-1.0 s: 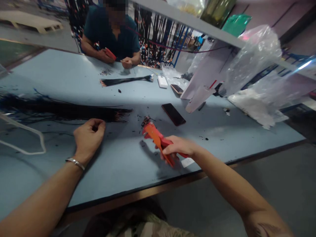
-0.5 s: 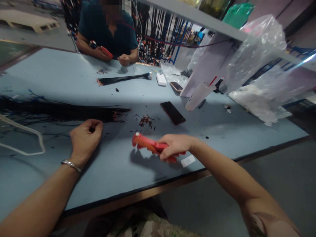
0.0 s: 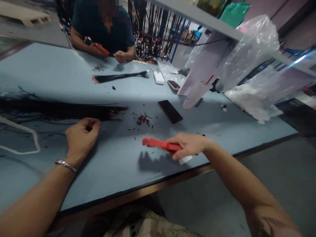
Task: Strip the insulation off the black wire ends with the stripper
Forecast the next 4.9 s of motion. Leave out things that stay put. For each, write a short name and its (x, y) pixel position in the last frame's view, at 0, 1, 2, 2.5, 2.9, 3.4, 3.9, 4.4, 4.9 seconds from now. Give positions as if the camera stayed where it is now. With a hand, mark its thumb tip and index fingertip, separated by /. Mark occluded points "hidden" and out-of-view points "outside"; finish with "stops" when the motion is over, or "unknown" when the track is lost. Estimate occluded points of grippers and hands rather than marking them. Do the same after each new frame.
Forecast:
orange and red wire stripper: (162, 145) (141, 146) (165, 134) (162, 116) (133, 136) (155, 127) (144, 130) (141, 133) (139, 136)
single black wire: hidden (60, 136) (66, 129) (69, 127) (64, 132) (70, 132) (65, 139) (68, 133) (74, 132)
left hand: (98, 124)/(98, 123) (99, 124)/(100, 124) (104, 125)/(105, 124) (106, 126)/(109, 124) (107, 129)/(111, 127) (115, 132)/(116, 133) (116, 129)/(117, 130) (117, 126)/(118, 128) (120, 128)/(122, 129)
right hand: (173, 160)/(172, 155) (151, 149)/(151, 142) (171, 138)/(169, 131) (155, 132)/(151, 122) (134, 157)/(126, 144) (145, 146)/(143, 133) (140, 145)/(137, 134) (145, 142)/(135, 139) (145, 146)/(132, 143)

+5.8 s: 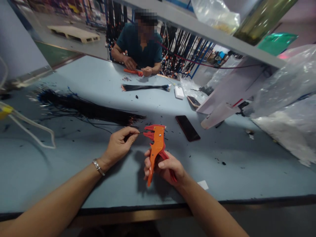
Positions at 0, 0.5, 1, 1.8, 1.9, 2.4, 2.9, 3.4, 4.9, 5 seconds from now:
right hand: (159, 166)/(148, 155) (160, 164)/(150, 154) (160, 166)/(148, 156) (158, 169)/(145, 159) (157, 169)/(145, 159) (156, 167)/(147, 159) (155, 168)/(146, 161) (156, 167)/(148, 162) (155, 169)/(149, 165) (155, 169)/(150, 165)

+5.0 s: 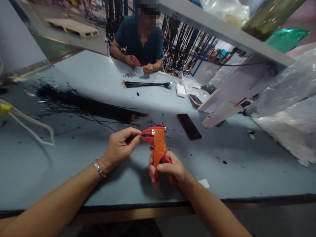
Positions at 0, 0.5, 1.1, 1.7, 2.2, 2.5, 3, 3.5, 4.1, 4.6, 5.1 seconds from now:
orange and red wire stripper: (159, 150) (159, 150) (158, 150) (157, 150) (157, 150) (160, 145) (161, 144) (147, 155) (151, 157) stops
single black wire: (104, 124) (104, 125) (105, 125) (104, 125) (105, 125) (104, 124) (101, 124) (98, 123) (115, 127) (114, 128) (110, 130)
left hand: (140, 137)/(142, 136) (140, 137)/(142, 137) (140, 137)/(141, 137) (139, 137)/(142, 138) (140, 137)/(142, 138) (139, 134)/(140, 135) (137, 130)/(137, 133) (135, 129)/(134, 131) (148, 144)/(148, 146) (148, 147)/(148, 149) (146, 143)/(146, 145)
right hand: (158, 168)/(151, 163) (156, 168)/(151, 163) (154, 169)/(151, 164) (152, 167)/(149, 164) (151, 166)/(152, 167) (155, 159)/(154, 159) (157, 159)/(152, 152) (150, 166)/(152, 149) (156, 145)/(155, 144) (158, 144)/(157, 149) (167, 138)/(166, 144)

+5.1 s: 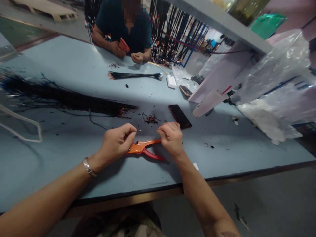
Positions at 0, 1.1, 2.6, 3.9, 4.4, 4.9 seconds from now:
orange and red wire stripper: (142, 148) (140, 149) (145, 135) (141, 133) (142, 134) (141, 131)
single black wire: (96, 124) (77, 120) (76, 123) (83, 127) (84, 127) (86, 127)
left hand: (136, 135)/(137, 137) (118, 118)/(119, 120) (123, 124)/(123, 127) (132, 135)/(131, 139) (132, 135)/(133, 138) (133, 132)/(133, 135)
right hand: (158, 129)/(156, 135) (149, 156)/(146, 144) (142, 152)/(139, 143) (138, 150)/(139, 150) (139, 145)/(141, 150) (137, 141)/(144, 148)

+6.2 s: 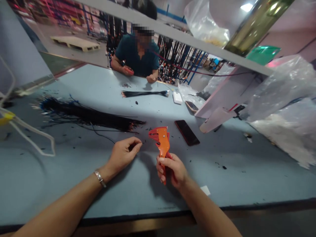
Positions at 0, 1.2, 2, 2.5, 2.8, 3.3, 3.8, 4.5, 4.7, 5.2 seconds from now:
orange and red wire stripper: (163, 148) (141, 170) (149, 166) (149, 166) (143, 168) (147, 161) (163, 149) (157, 152) (158, 152) (162, 153)
single black wire: (100, 134) (93, 135) (112, 138) (108, 139) (99, 138) (93, 138) (94, 140) (98, 138) (100, 138) (100, 138)
left hand: (141, 144)/(141, 146) (131, 135)/(135, 136) (150, 153)/(153, 153) (147, 154)/(148, 155) (138, 141)/(140, 140) (131, 135)/(132, 135) (133, 137)/(135, 137) (136, 140)/(135, 142) (136, 142)/(135, 145) (140, 140)/(139, 142)
right hand: (159, 159)/(158, 162) (142, 179)/(145, 161) (156, 153)/(155, 156) (157, 152)/(155, 156) (153, 173)/(152, 153) (160, 174)/(157, 157) (162, 171)/(153, 155) (153, 172)/(150, 163) (153, 172)/(149, 162) (163, 172)/(151, 166)

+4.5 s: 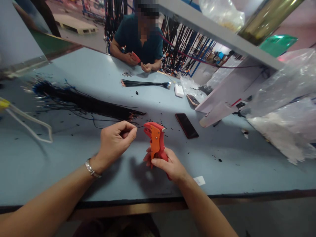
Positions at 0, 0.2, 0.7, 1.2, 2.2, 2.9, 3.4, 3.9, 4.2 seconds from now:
orange and red wire stripper: (157, 142) (157, 143) (162, 144) (161, 147) (161, 149) (160, 148) (159, 148) (157, 147) (156, 147)
single black wire: (96, 126) (98, 126) (99, 125) (102, 125) stops
left hand: (135, 129)/(135, 132) (135, 131)/(134, 135) (140, 130)/(138, 132) (142, 133)/(142, 135) (142, 134)/(141, 137) (141, 134)/(141, 137) (141, 133)/(141, 136) (140, 133)/(142, 134) (140, 132)/(141, 133)
right hand: (152, 162)/(149, 153) (153, 161)/(148, 152) (162, 162)/(150, 156) (161, 166)/(149, 162) (160, 162)/(153, 166) (158, 162)/(154, 166) (154, 161)/(154, 167) (151, 158)/(153, 166) (150, 157)/(152, 166)

